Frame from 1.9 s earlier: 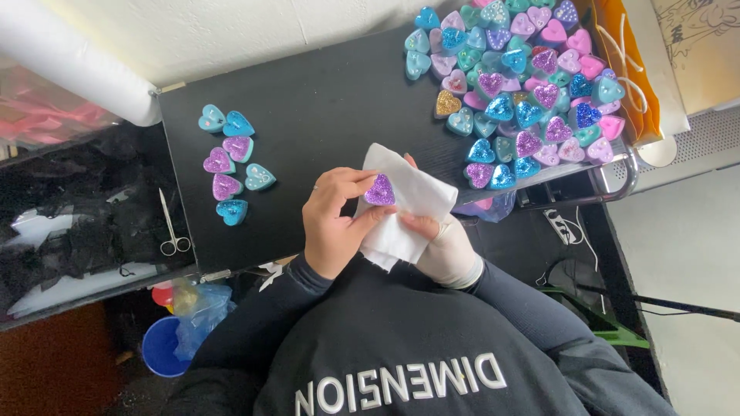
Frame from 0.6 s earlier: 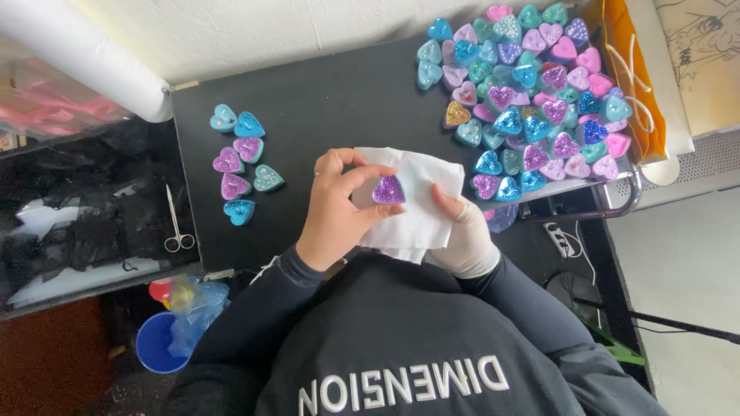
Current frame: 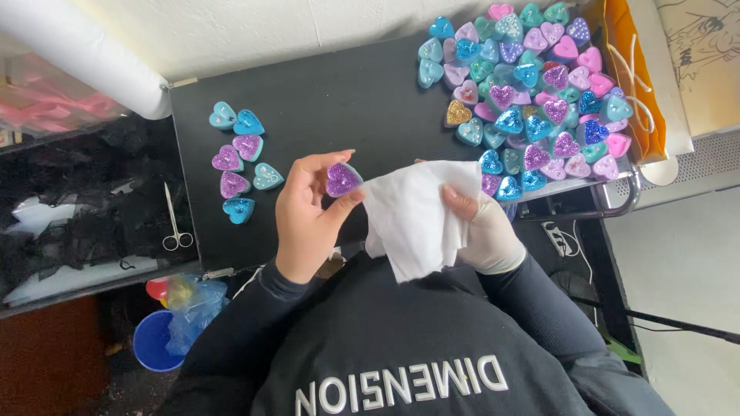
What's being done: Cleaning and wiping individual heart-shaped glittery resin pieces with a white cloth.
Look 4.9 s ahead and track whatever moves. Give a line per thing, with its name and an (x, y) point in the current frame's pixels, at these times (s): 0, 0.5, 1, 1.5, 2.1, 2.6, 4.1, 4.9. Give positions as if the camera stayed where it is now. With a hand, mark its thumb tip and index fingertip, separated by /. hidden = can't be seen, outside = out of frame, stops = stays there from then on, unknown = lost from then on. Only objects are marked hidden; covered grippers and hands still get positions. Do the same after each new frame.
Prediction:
white cloth: (416, 217) (386, 161) (405, 158) (385, 210) (413, 219) (426, 250) (406, 229) (411, 206)
purple glitter heart: (342, 180) (380, 193) (395, 189) (363, 186) (285, 216) hidden (288, 212) (288, 212)
purple glitter heart: (490, 185) (490, 185) (490, 185) (490, 185) (490, 185) (490, 185) (396, 211) (407, 207)
left hand: (368, 199)/(343, 163) (409, 219)/(371, 183) (401, 209)/(383, 185) (366, 207)/(352, 178) (301, 225)/(276, 199) (362, 206)/(342, 183) (393, 223)/(379, 201) (406, 220)/(370, 164)
right hand: (444, 189)/(421, 165) (386, 237)/(402, 173) (400, 242)/(412, 167) (397, 271)/(369, 240) (440, 208)/(426, 201) (456, 238)/(444, 233) (417, 208)/(386, 187) (416, 208)/(411, 192)

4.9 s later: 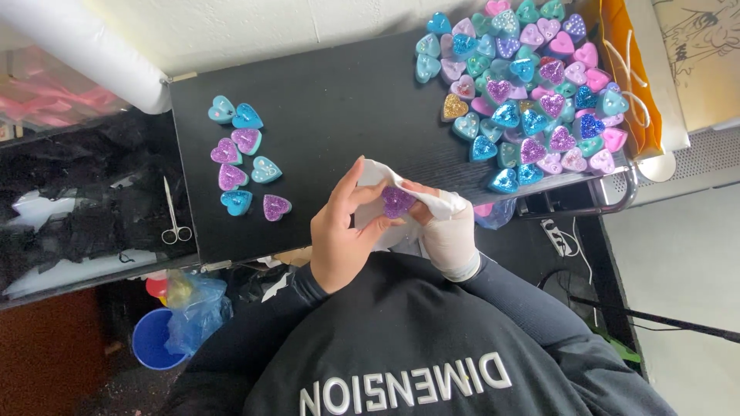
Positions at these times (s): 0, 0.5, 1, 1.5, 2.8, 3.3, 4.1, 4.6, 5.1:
white cloth: (402, 202) (419, 210) (402, 178) (434, 206) (406, 237) (413, 232) (486, 256) (524, 266) (489, 240)
purple glitter heart: (397, 202) (399, 216) (403, 207) (413, 209) (380, 220) (242, 248) (253, 228) stops
blue glitter heart: (504, 180) (504, 180) (504, 180) (504, 180) (504, 180) (504, 180) (504, 180) (516, 179) (464, 190)
left hand: (396, 216)/(359, 160) (408, 241)/(384, 174) (419, 233)/(407, 174) (420, 231)/(417, 188) (389, 233)/(378, 203) (264, 246)/(228, 243) (449, 216)/(436, 184) (528, 197)/(505, 175) (483, 210)/(473, 178)
right hand: (408, 204)/(402, 188) (407, 222)/(396, 200) (426, 231)/(414, 183) (436, 208)/(420, 195) (431, 212)/(394, 206) (427, 205)/(414, 196) (509, 221)/(489, 223) (558, 231)/(531, 233) (504, 213)/(504, 204)

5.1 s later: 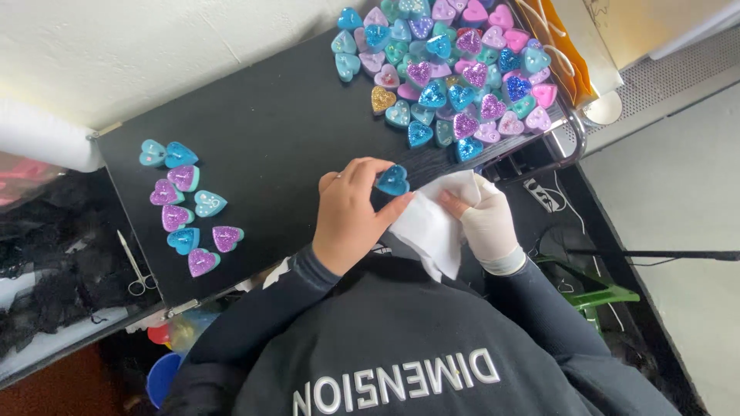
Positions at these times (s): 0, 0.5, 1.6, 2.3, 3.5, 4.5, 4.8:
white cloth: (434, 223) (352, 203) (360, 212) (366, 214) (358, 245) (352, 206) (343, 226)
blue glitter heart: (392, 180) (319, 195) (353, 234) (348, 215) (352, 212) (330, 213) (312, 211)
left hand: (410, 197)/(392, 169) (337, 210)/(307, 193) (364, 259)/(343, 219) (364, 234)/(337, 191) (357, 239)/(342, 199) (340, 231)/(318, 197) (323, 221)/(294, 199)
right hand: (442, 194)/(441, 185) (360, 212)/(350, 172) (371, 237)/(347, 204) (367, 218)/(347, 198) (369, 204)/(345, 203) (356, 206)/(346, 169) (354, 231)/(348, 188)

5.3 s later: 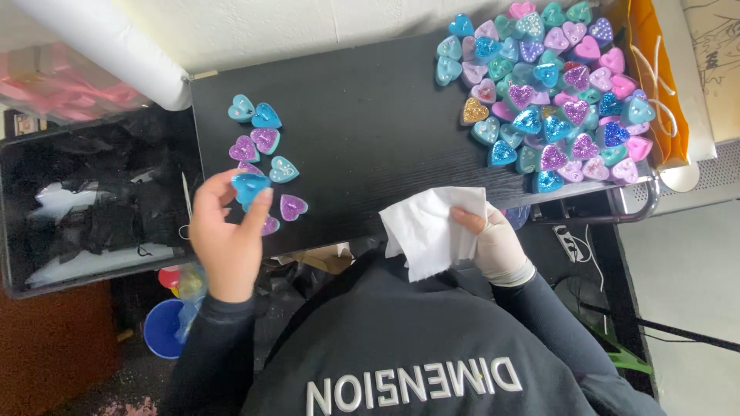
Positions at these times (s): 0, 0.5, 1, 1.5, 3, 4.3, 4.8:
white cloth: (428, 229) (421, 230) (447, 240) (476, 248) (491, 228) (454, 216) (432, 218)
blue glitter heart: (250, 188) (212, 178) (223, 169) stops
blue glitter heart: (502, 154) (502, 154) (502, 154) (502, 154) (450, 170) (421, 203) (426, 196)
left hand: (270, 193)/(243, 174) (221, 185)/(197, 162) (391, 179)/(387, 150) (500, 174)/(510, 128) (470, 196)/(464, 156) (439, 230)/(422, 184) (456, 226)/(423, 185)
right hand: (456, 210)/(443, 199) (448, 210)/(436, 199) (476, 230)/(463, 215) (506, 240)/(496, 222) (522, 216)/(510, 198) (503, 187)/(443, 177) (450, 207)/(435, 194)

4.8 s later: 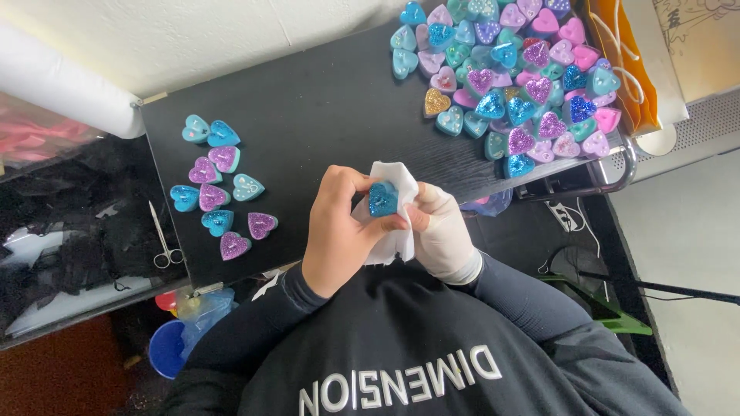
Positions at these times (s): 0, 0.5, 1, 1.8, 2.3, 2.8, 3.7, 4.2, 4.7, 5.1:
white cloth: (393, 220) (410, 213) (412, 195) (402, 147) (393, 156) (377, 168) (385, 195) (406, 164) (376, 194) (388, 178)
blue glitter heart: (383, 199) (376, 208) (381, 215) (364, 191) (354, 186) (363, 208) (355, 205) stops
left hand: (412, 227)/(374, 189) (394, 234)/(367, 196) (400, 238)/(370, 201) (382, 208)/(354, 175) (369, 204)/(350, 170) (368, 232)/(366, 190) (377, 224)/(358, 187) (370, 231)/(359, 187) (373, 220)/(355, 187) (372, 232)/(358, 188)
right hand: (409, 206)/(395, 195) (436, 197)/(398, 178) (426, 203)/(398, 181) (409, 186)/(395, 143) (402, 188)/(388, 148) (410, 195)/(392, 159) (387, 234)/(379, 214) (431, 178)/(417, 154) (391, 227)/(379, 206) (421, 197)/(402, 166)

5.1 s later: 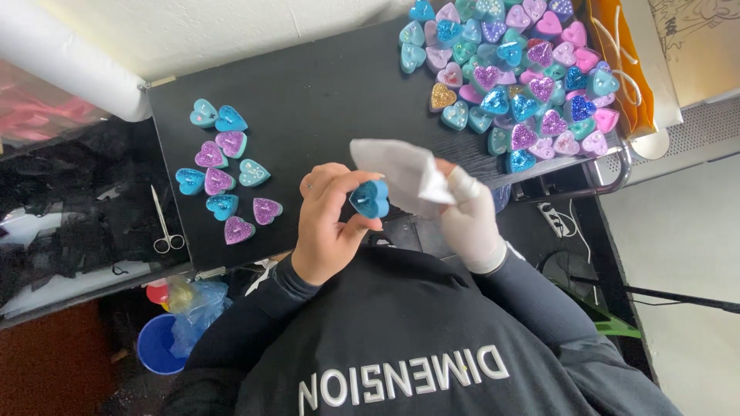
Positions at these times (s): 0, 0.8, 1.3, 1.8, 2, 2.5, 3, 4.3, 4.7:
white cloth: (402, 173) (416, 217) (434, 164) (426, 185) (433, 187) (438, 162) (397, 173) (417, 191) (408, 207)
blue glitter heart: (370, 199) (375, 185) (394, 225) (405, 203) (392, 193) (390, 185) (387, 185) (383, 194) (386, 206)
left hand: (390, 225)/(376, 180) (375, 209)/(380, 171) (404, 238)/(394, 196) (416, 218)/(400, 186) (407, 210)/(388, 178) (405, 199)/(386, 172) (399, 202)/(392, 172) (391, 213)/(381, 176) (395, 222)/(386, 190)
right hand: (435, 193)/(417, 162) (439, 211)/(410, 204) (450, 170)/(438, 144) (446, 179)/(426, 158) (459, 177)/(436, 158) (468, 185)/(464, 145) (403, 219)/(403, 187) (432, 191)/(409, 172) (419, 203)/(395, 188)

